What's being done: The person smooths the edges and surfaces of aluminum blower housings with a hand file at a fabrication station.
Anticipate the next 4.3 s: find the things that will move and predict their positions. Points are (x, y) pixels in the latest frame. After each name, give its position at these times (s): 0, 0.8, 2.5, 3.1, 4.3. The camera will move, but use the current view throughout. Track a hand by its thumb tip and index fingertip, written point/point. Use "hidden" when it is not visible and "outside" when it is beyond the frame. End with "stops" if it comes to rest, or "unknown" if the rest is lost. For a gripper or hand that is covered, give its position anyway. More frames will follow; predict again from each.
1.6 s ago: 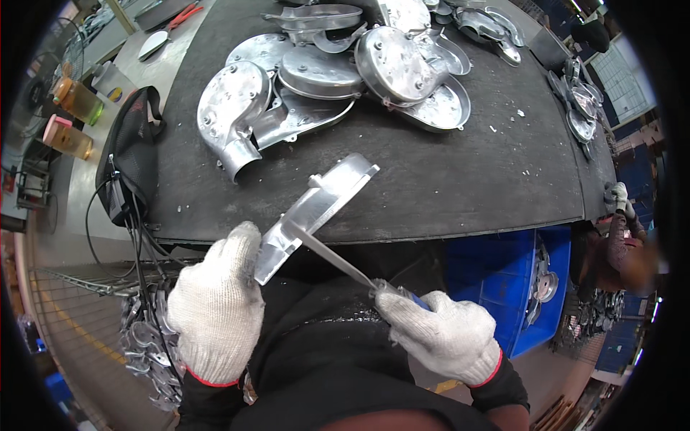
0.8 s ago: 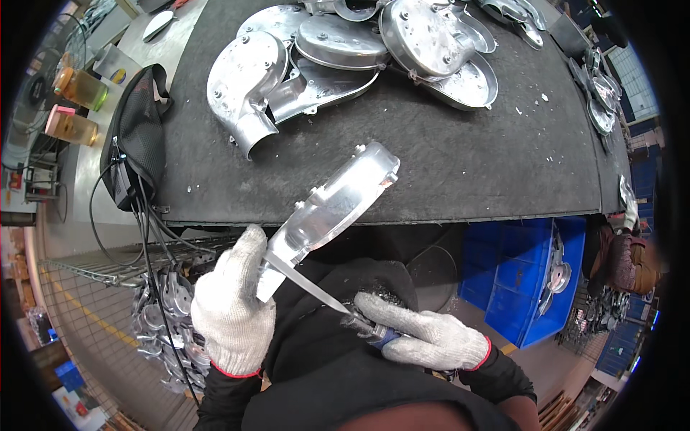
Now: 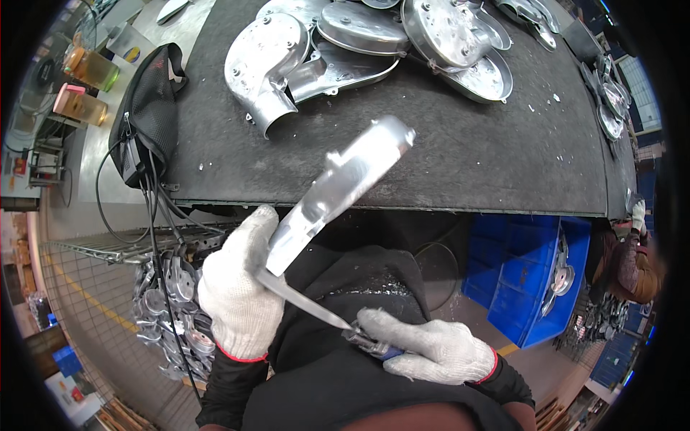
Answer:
aluminum blower housing: (264, 65) (264, 65) (338, 167) (336, 159) (333, 150)
blue-handled pneumatic file: (367, 340) (458, 173) (452, 268) (441, 253) (430, 247)
left hand: (271, 248)/(264, 215) (281, 196)/(288, 163) (320, 232)/(288, 195) (309, 230)/(290, 177) (320, 239)/(298, 185)
right hand: (386, 368)/(365, 309) (446, 209)/(474, 161) (458, 293)/(459, 247) (461, 284)/(446, 234) (438, 285)/(446, 233)

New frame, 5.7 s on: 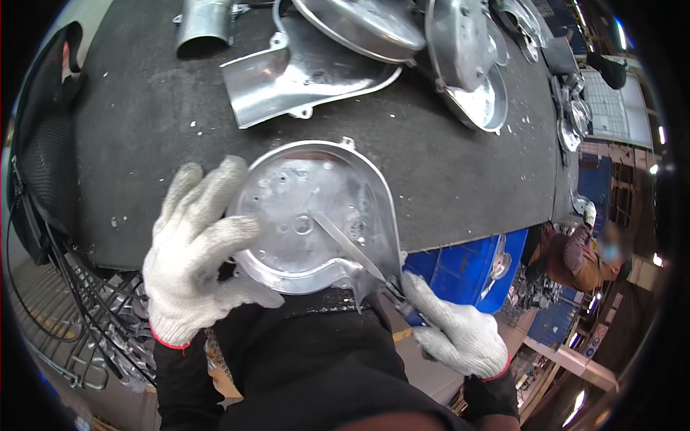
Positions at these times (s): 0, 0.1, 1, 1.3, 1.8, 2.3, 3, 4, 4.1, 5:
aluminum blower housing: (312, 221) (309, 217) (316, 216) (316, 211) (314, 209) (311, 208) (318, 208) (316, 206) (316, 208) (228, 198)
blue-handled pneumatic file: (399, 298) (395, 285) (410, 277) (393, 279) (392, 273) (386, 284) (372, 269) (385, 275) (422, 272) (340, 308)
left hand: (280, 304)/(251, 224) (275, 306)/(245, 225) (267, 294)/(249, 235) (272, 283)/(251, 184) (262, 273)/(242, 173) (244, 259)/(229, 183) (245, 249)/(228, 195) (235, 231)/(232, 201) (224, 221)/(212, 182) (174, 250)/(149, 195)
right hand: (412, 338)/(411, 272) (409, 327)/(409, 261) (422, 316)/(425, 249) (409, 318)/(402, 246) (414, 310)/(400, 247) (411, 322)/(394, 260) (399, 310)/(378, 239) (417, 316)/(389, 257) (447, 306)/(432, 244) (358, 350)/(335, 266)

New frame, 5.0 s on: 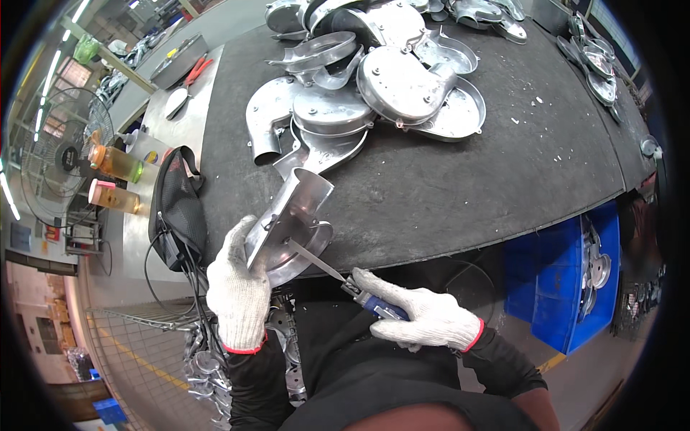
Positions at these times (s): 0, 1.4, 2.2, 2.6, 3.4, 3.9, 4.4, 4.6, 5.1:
aluminum blower housing: (288, 230) (237, 229) (231, 234) (232, 236) (255, 233) (343, 226) (290, 233) (291, 235) (287, 221)
blue-handled pneumatic file: (364, 298) (328, 294) (322, 288) (325, 274) (328, 283) (422, 324) (391, 288) (384, 283) (377, 248)
left hand: (259, 256)/(246, 227) (242, 246)/(220, 238) (241, 248)/(215, 243) (242, 247)/(215, 245) (247, 247)/(230, 236) (282, 231)/(275, 215) (259, 232)/(242, 207) (266, 232)/(241, 209) (240, 205)/(233, 172)
right hand: (374, 331)/(365, 272) (343, 299)/(326, 273) (337, 294)/(330, 265) (353, 308)/(324, 257) (343, 316)/(332, 253) (416, 370)/(439, 296) (399, 321)/(395, 266) (394, 314)/(391, 255) (401, 286)/(386, 239)

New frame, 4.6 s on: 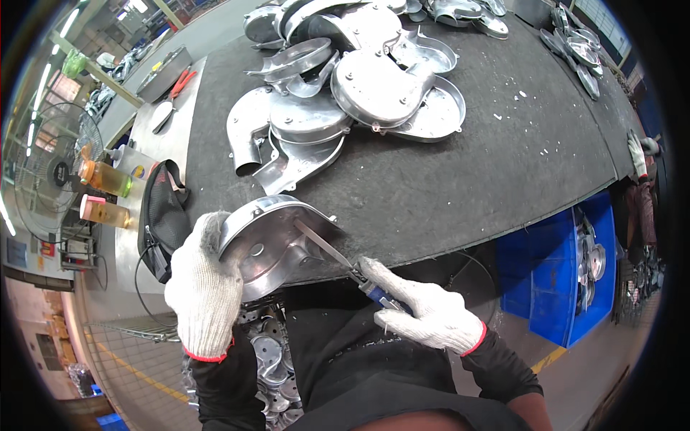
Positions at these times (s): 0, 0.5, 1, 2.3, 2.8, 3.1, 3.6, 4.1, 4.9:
aluminum blower housing: (273, 242) (269, 228) (284, 241) (280, 242) (284, 241) (277, 242) (279, 243) (284, 241) (265, 268)
blue-handled pneumatic file: (369, 287) (356, 252) (369, 279) (377, 280) (378, 275) (361, 289) (366, 294) (391, 260) (438, 320)
left hand: (248, 240)/(224, 218) (221, 214)/(214, 182) (235, 234)/(234, 202) (240, 239)/(224, 203) (248, 236)/(234, 202) (238, 237)/(227, 205) (240, 239)/(229, 208) (247, 240)/(233, 204) (235, 286)/(217, 268)
right hand: (380, 318)/(374, 259) (383, 290)/(365, 243) (387, 299)/(369, 249) (392, 309)/(375, 244) (393, 295)/(383, 246) (377, 319)/(363, 263) (387, 326)/(367, 259) (411, 297)/(376, 255) (431, 371)/(445, 293)

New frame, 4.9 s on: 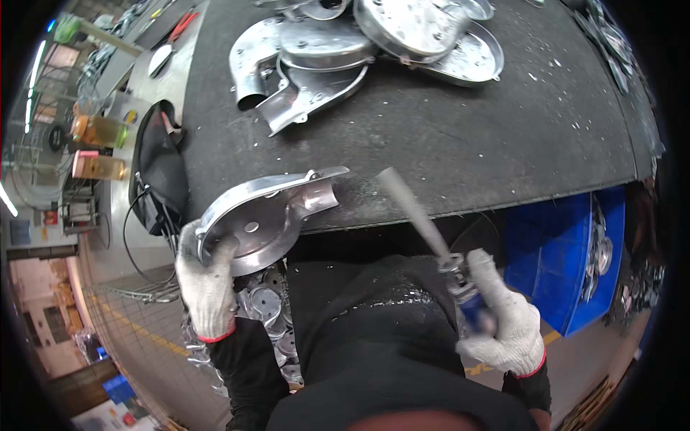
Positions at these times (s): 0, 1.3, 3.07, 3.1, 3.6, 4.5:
aluminum blower housing: (264, 219) (270, 261) (278, 255) (280, 254) (276, 248) (295, 252)
blue-handled pneumatic file: (461, 289) (402, 270) (403, 278) (404, 276) (409, 248) (403, 349)
left hand: (229, 240)/(209, 220) (230, 290)/(210, 277) (233, 294)/(209, 269) (233, 294)/(209, 268) (234, 298)/(218, 260) (261, 294)/(242, 257)
right hand: (449, 348)/(471, 258) (421, 282)/(403, 245) (419, 296)/(400, 252) (419, 296)/(405, 247) (431, 288)/(408, 236) (418, 373)/(398, 317)

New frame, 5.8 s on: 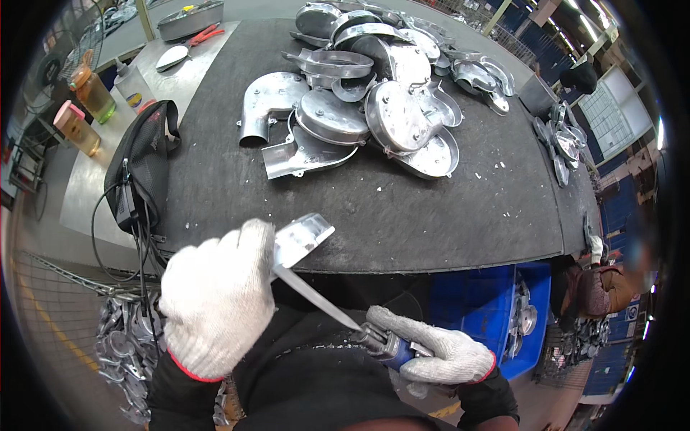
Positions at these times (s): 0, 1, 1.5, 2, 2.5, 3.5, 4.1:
aluminum blower housing: (293, 245) (295, 209) (281, 243) (262, 260) (253, 257) (292, 244) (311, 235)
blue-handled pneumatic file: (386, 346) (412, 281) (400, 297) (388, 301) (379, 310) (385, 328) (373, 320)
left hand: (258, 262)/(259, 247) (294, 282)/(279, 217) (209, 269)/(222, 249) (227, 289)/(226, 264) (215, 277)/(213, 255) (247, 269)/(251, 239) (246, 282)/(255, 247)
right hand: (403, 372)/(384, 308) (415, 323)/(414, 248) (399, 327)/(406, 280) (394, 325)/(397, 281) (394, 335)/(379, 281) (403, 343)/(379, 298) (383, 354)/(372, 296)

